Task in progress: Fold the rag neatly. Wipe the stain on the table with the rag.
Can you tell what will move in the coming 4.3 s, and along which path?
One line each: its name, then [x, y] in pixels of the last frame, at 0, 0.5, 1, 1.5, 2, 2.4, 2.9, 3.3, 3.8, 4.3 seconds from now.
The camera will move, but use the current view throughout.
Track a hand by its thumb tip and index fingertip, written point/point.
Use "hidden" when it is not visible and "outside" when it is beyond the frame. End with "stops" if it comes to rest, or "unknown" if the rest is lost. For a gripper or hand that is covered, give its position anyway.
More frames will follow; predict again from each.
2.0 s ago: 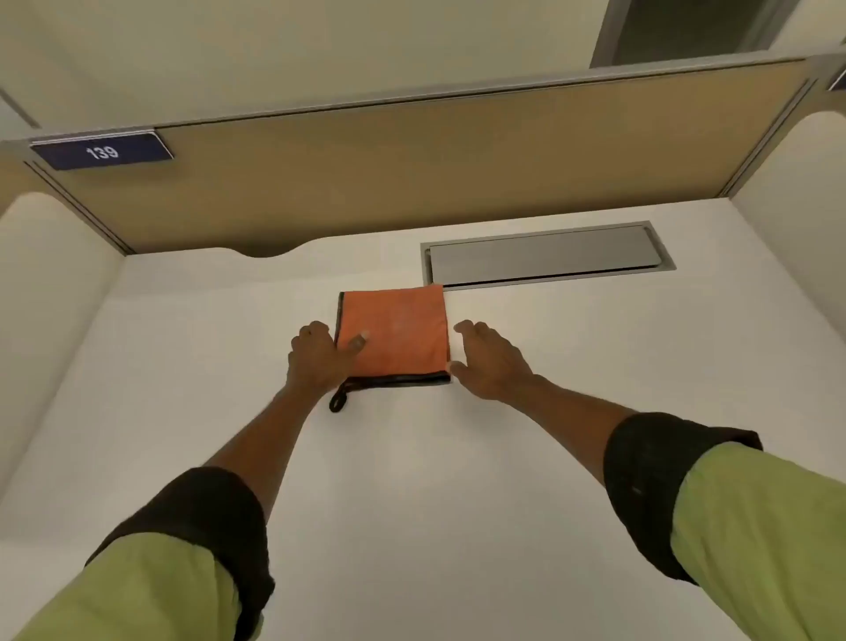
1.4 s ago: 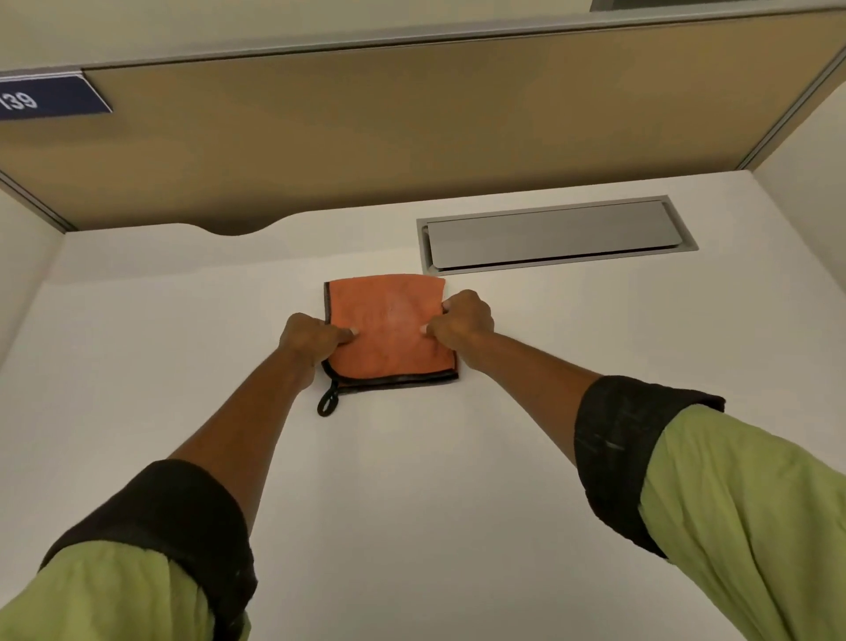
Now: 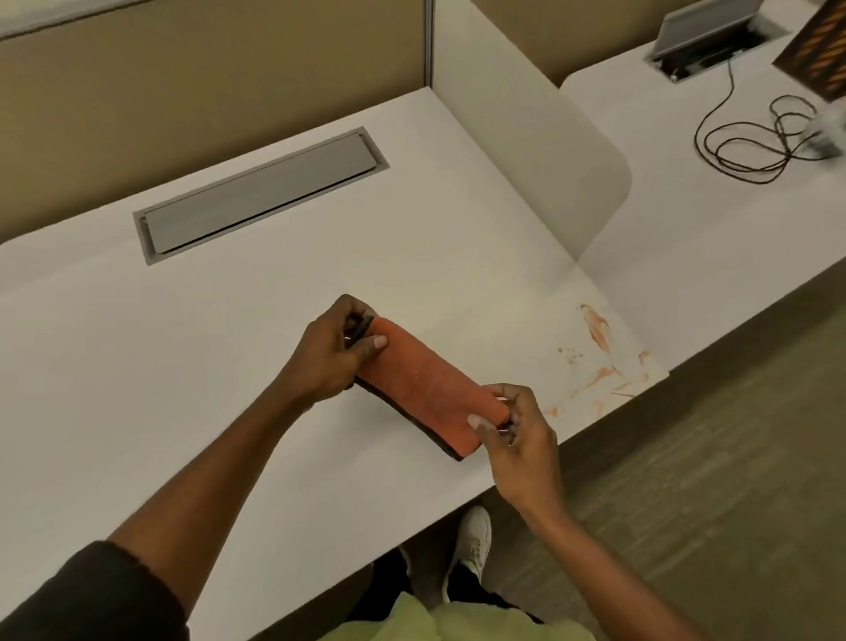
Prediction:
orange rag with black trim: [426, 386] [488, 398] [483, 378] [515, 374] [532, 369] [506, 400] [534, 384] [537, 392] [532, 388] [507, 400]
left hand: [380, 336]/[372, 326] [463, 354]/[444, 319] [421, 398]/[403, 361] stops
right hand: [472, 416]/[488, 392] [515, 444]/[539, 426] [462, 402]/[466, 350] [493, 388]/[512, 335] [511, 380]/[527, 330] [479, 416]/[495, 362] [516, 398]/[522, 348] [513, 404]/[528, 351] [517, 405]/[511, 357] [498, 419]/[481, 373]

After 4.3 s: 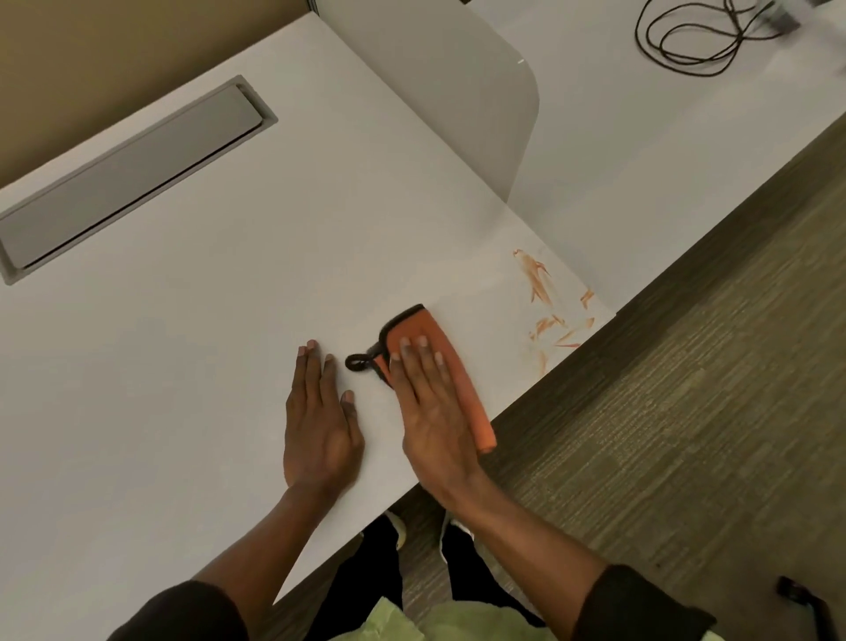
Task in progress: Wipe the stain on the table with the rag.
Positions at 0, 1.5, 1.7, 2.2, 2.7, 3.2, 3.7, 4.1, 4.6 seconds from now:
orange rag with black trim: [434, 377] [467, 310] [529, 275] [526, 280] [521, 321] [511, 342] [512, 356] [511, 371] [508, 357]
right hand: [425, 400]/[403, 351] [454, 324]/[449, 270] [511, 285]/[521, 234] [517, 295]/[521, 241] [512, 337]/[514, 283] [492, 356]/[481, 302] [507, 375]/[481, 330] [504, 390]/[488, 337] [499, 369]/[483, 321]

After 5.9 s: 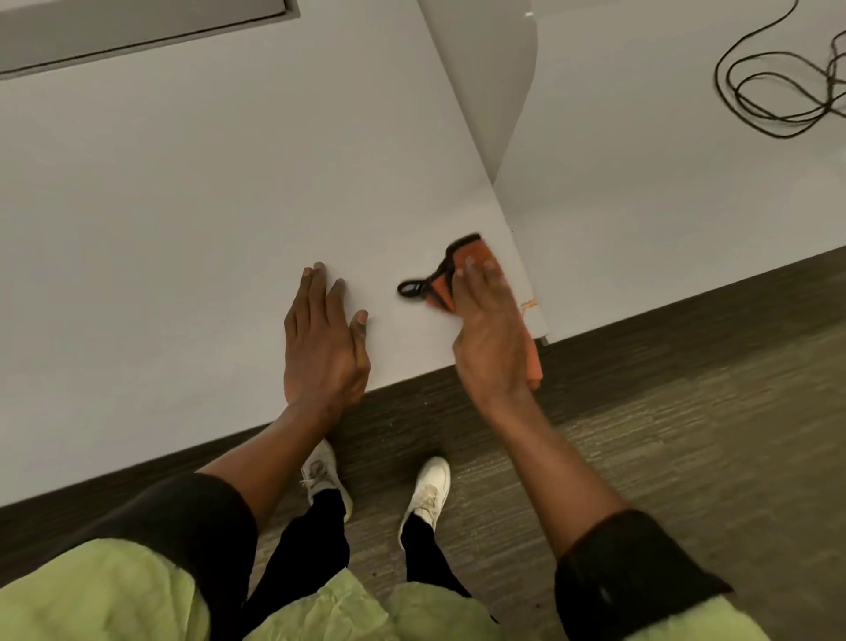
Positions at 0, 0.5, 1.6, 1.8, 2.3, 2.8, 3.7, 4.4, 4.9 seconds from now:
orange rag with black trim: [486, 305] [503, 330] [470, 357] [528, 296] [495, 291] [459, 348] [483, 243] [511, 273] [531, 320]
right hand: [478, 320]/[466, 267] [495, 346]/[485, 292] [455, 374]/[445, 320] [518, 308]/[514, 256] [483, 300]/[472, 248] [439, 367]/[424, 315] [467, 249]/[459, 202] [499, 283]/[493, 228] [516, 337]/[511, 278]

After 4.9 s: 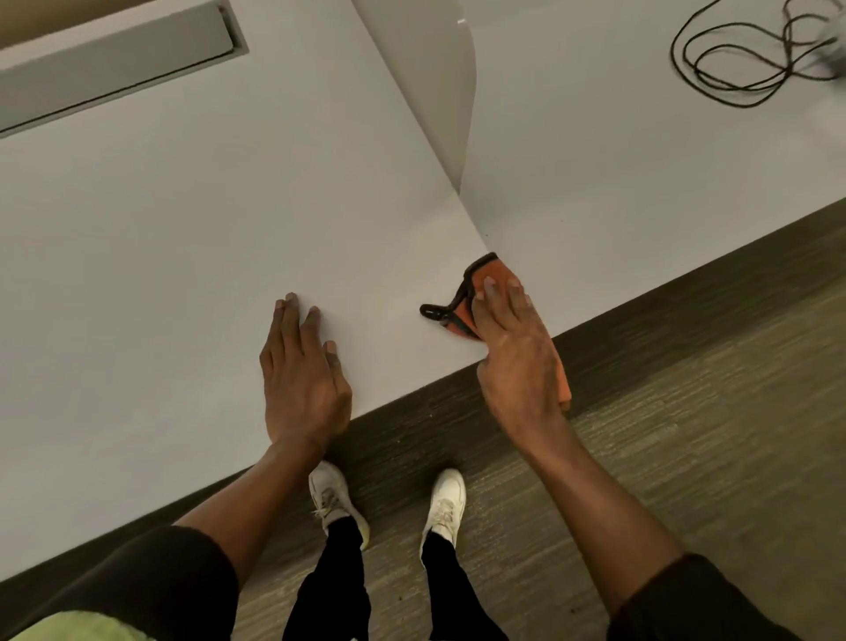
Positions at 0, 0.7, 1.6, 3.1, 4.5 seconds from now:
orange rag with black trim: [510, 325] [454, 386] [444, 370] [434, 381] [449, 375]
left hand: [326, 342]/[309, 310] [327, 343]/[309, 310] [306, 351]/[311, 315] stops
right hand: [498, 344]/[484, 285] [445, 412]/[443, 356] [422, 411]/[458, 363] [413, 409]/[443, 378] [441, 396]/[447, 353]

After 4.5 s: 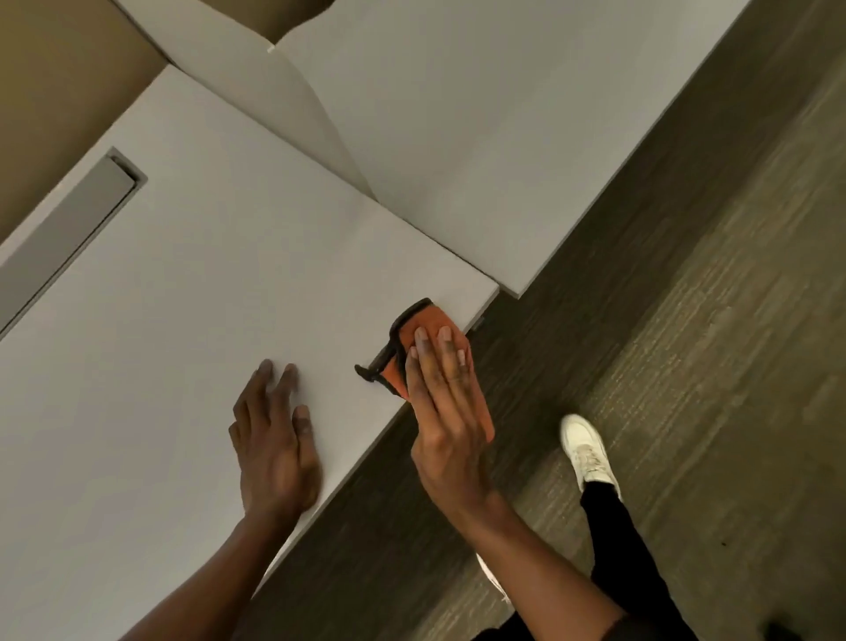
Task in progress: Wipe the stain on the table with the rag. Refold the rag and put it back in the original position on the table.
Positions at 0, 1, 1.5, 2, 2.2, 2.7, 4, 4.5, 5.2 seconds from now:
orange rag with black trim: [434, 363] [477, 260] [499, 286] [421, 227] [493, 275] [407, 221] [372, 398] [266, 455] [201, 415]
left hand: [301, 409]/[291, 373] [338, 331]/[280, 364] [339, 331]/[279, 366] [343, 325]/[280, 364] [342, 324]/[280, 365] [342, 322]/[287, 363] [278, 432]/[287, 409] [266, 542]/[248, 523] [198, 441]/[179, 422]
right hand: [436, 387]/[420, 344] [470, 250]/[439, 226] [515, 293]/[479, 245] [434, 227]/[401, 198] [507, 275]/[472, 233] [417, 220]/[384, 191] [376, 441]/[308, 403] [267, 442]/[239, 409] [176, 400]/[166, 366]

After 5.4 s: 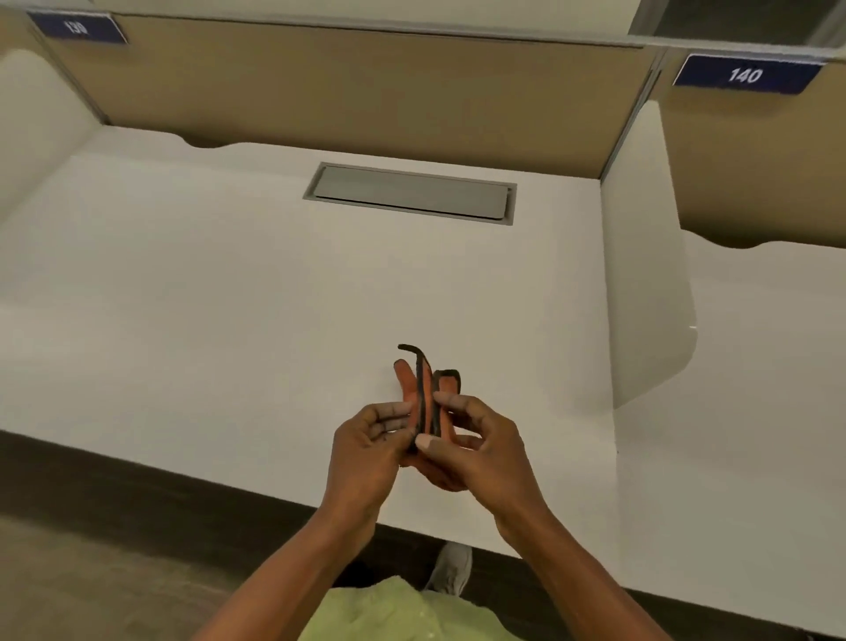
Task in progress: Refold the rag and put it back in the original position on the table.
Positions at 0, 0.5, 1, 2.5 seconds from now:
orange rag with black trim: [430, 420] [425, 399] [325, 312] [263, 226]
left hand: [409, 421]/[413, 406] [410, 402]/[402, 381] [260, 320]/[260, 300] [242, 241]/[238, 215]
right hand: [419, 432]/[437, 390] [436, 391]/[426, 366] [394, 293]/[372, 271] [280, 256]/[294, 234]

